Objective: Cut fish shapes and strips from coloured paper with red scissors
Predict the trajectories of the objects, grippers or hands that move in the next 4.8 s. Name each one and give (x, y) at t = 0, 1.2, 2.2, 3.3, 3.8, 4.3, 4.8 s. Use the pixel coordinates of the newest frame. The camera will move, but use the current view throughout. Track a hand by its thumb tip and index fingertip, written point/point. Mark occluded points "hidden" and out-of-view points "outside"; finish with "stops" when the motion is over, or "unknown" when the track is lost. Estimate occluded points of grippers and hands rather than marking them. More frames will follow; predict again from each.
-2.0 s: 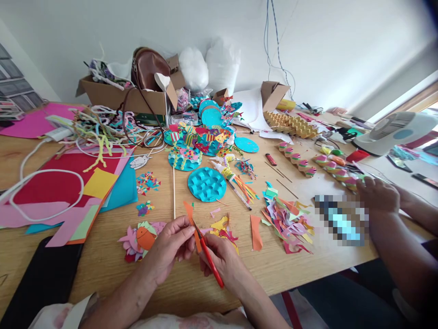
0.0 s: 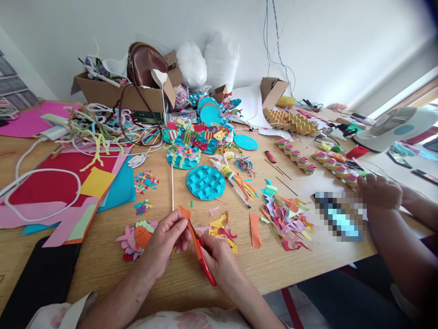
red scissors: (203, 256) (203, 254) (210, 251) (240, 240) (245, 239) (234, 240) (264, 180)
narrow orange paper piece: (192, 228) (195, 234) (197, 233) (192, 225) (199, 235) (201, 227) hidden
left hand: (191, 220)/(188, 230) (192, 223)/(190, 232) (191, 221)/(188, 229) (189, 219)/(187, 221) (195, 226)/(196, 229) (200, 225)/(198, 228) (197, 222)/(196, 226)
right hand: (193, 243)/(196, 257) (196, 243)/(200, 256) (199, 241)/(203, 256) (231, 238)/(228, 252) (234, 234)/(246, 244) (214, 243)/(222, 239) (262, 182)/(261, 186)

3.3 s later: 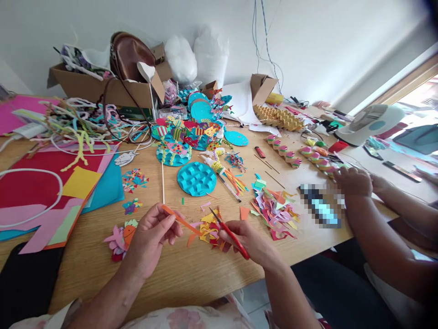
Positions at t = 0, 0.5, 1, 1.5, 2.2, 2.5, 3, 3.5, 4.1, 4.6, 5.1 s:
red scissors: (229, 233) (234, 232) (223, 234) (253, 174) (249, 209) (243, 221) (255, 226) (207, 230) (211, 229) (211, 227) (216, 228)
narrow orange paper piece: (182, 221) (189, 231) (191, 223) hidden hidden hidden hidden hidden hidden hidden hidden
wide orange paper piece: (244, 214) (244, 214) (244, 214) (244, 214) (244, 214) (251, 228) (262, 214) (183, 224) (178, 220) (171, 215) (154, 209)
left hand: (179, 216)/(177, 217) (185, 222)/(186, 224) (190, 220)/(188, 223) (187, 218)/(186, 222) (188, 224)/(187, 227) (191, 227)/(189, 230) (194, 230)/(193, 234) (188, 219)/(185, 223) (184, 214)/(181, 219) (194, 223)/(191, 231) (188, 217)/(186, 223)
right hand: (220, 232)/(218, 245) (224, 227)/(236, 236) (203, 237)/(212, 233) (251, 177)/(250, 180) (253, 212)/(253, 213) (247, 223)/(248, 225) (253, 224)/(254, 226) (193, 234)/(199, 230) (194, 234)/(205, 231) (191, 232)/(202, 229) (198, 229)/(205, 232)

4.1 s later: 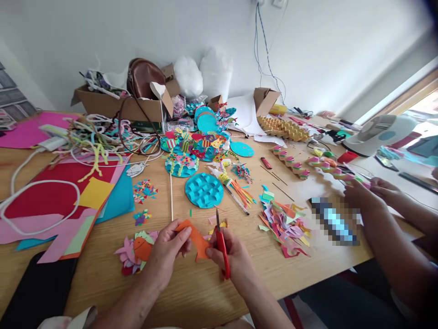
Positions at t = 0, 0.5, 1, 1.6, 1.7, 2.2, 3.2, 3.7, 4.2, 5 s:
red scissors: (221, 244) (220, 242) (225, 243) (214, 262) (214, 262) (213, 263) (210, 262) stops
wide orange paper piece: (194, 238) (188, 232) (175, 227) (188, 215) (189, 215) (190, 217) (191, 220) (193, 220) (193, 226) (192, 230)
left hand: (194, 228)/(191, 233) (204, 238)/(200, 245) (198, 230)/(196, 237) (197, 226)/(196, 231) (198, 228)/(197, 232) (199, 230)/(199, 233) (197, 229)/(197, 235) (200, 232)/(199, 237) (199, 234)/(197, 245) (194, 229)/(191, 241)
right hand: (204, 249)/(214, 246) (201, 246)/(212, 243) (208, 244)/(214, 247) (207, 257)/(215, 269) (207, 256)/(216, 267) (206, 258)/(217, 268) (201, 257)/(213, 270) (198, 252)/(205, 267) stops

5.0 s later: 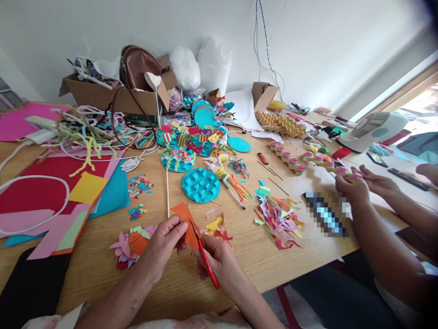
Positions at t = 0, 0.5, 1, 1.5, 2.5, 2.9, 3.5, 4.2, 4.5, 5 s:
red scissors: (204, 254) (204, 253) (204, 253) (204, 252) (202, 250) (199, 245) (216, 231) (223, 231) (218, 231) (209, 233)
wide orange paper piece: (187, 224) (189, 227) (191, 233) (193, 237) (192, 239) (191, 237) (189, 234) (179, 236) (177, 235) (178, 226)
thin orange paper strip: hidden hidden hidden hidden hidden hidden (192, 225) (203, 216) (199, 221) (186, 221)
left hand: (191, 223)/(187, 235) (190, 223)/(187, 235) (192, 225)/(188, 237) (194, 228)/(190, 240) (193, 231)/(199, 225) (190, 226)/(194, 225) (187, 236)/(194, 242) (181, 227)/(186, 225) (187, 229)/(188, 222) (194, 229)/(193, 235)
right hand: (193, 248)/(199, 259) (196, 246)/(199, 262) (195, 245)/(199, 260) (194, 243)/(197, 258) (190, 239)/(200, 256) (188, 238)/(196, 252) (200, 230)/(206, 234) (204, 234)/(212, 232) (198, 238)/(208, 232) (196, 241)/(199, 237)

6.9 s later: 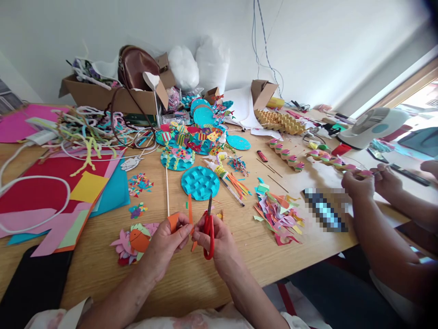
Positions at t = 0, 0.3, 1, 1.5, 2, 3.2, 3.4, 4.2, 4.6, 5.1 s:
red scissors: (209, 227) (208, 229) (201, 253) (202, 252) (203, 248) (208, 249) (212, 229) (208, 250) (205, 248) (203, 247)
wide orange paper piece: (173, 221) (183, 232) (168, 219) (171, 219) (171, 220) (171, 220) (173, 221) (169, 219) stops
thin orange paper strip: (190, 215) (187, 216) (179, 210) (180, 210) (180, 210) (180, 211) (185, 214) (179, 213) stops
right hand: (192, 236)/(201, 228) (192, 236)/(201, 231) (196, 247)/(202, 256) (199, 248)/(207, 257) (201, 247)/(208, 255) (198, 244)/(206, 252) (194, 238)/(203, 235) (199, 247)/(207, 256) (196, 248)/(206, 256) (197, 247)/(209, 253)

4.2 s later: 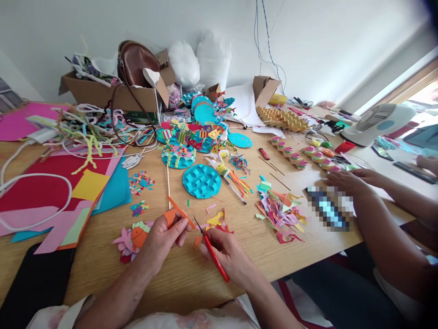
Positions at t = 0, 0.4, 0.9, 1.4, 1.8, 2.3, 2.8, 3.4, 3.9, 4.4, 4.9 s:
red scissors: (210, 248) (207, 245) (204, 244) (204, 244) (204, 242) (206, 241) (207, 244) (214, 236) (247, 206) (245, 183) (209, 232)
wide orange paper piece: (170, 217) (170, 216) (171, 217) (173, 217) (174, 218) (174, 218) (175, 219) (176, 219) (178, 221) (173, 226) (174, 224)
thin orange paper strip: (181, 211) (180, 210) (180, 210) (181, 210) (181, 211) (183, 211) (186, 213) (189, 214) (228, 199) (235, 182) hidden
left hand: (188, 219)/(189, 228) (190, 220)/(189, 225) (188, 219)/(189, 226) (190, 221)/(190, 227) (191, 222)/(191, 230) (192, 221)/(190, 230) (192, 223)/(191, 232) (193, 223)/(193, 233) (195, 224)/(195, 231) (186, 215)/(192, 225) (178, 208)/(191, 203)
right hand: (201, 245)/(209, 254) (198, 246)/(208, 253) (199, 244)/(211, 251) (199, 244)/(209, 249) (199, 242)/(209, 250) (197, 241)/(207, 249) (196, 243)/(205, 250) (200, 232)/(209, 241) (232, 206)/(237, 206) (248, 185)/(246, 184) (192, 239)/(199, 232)

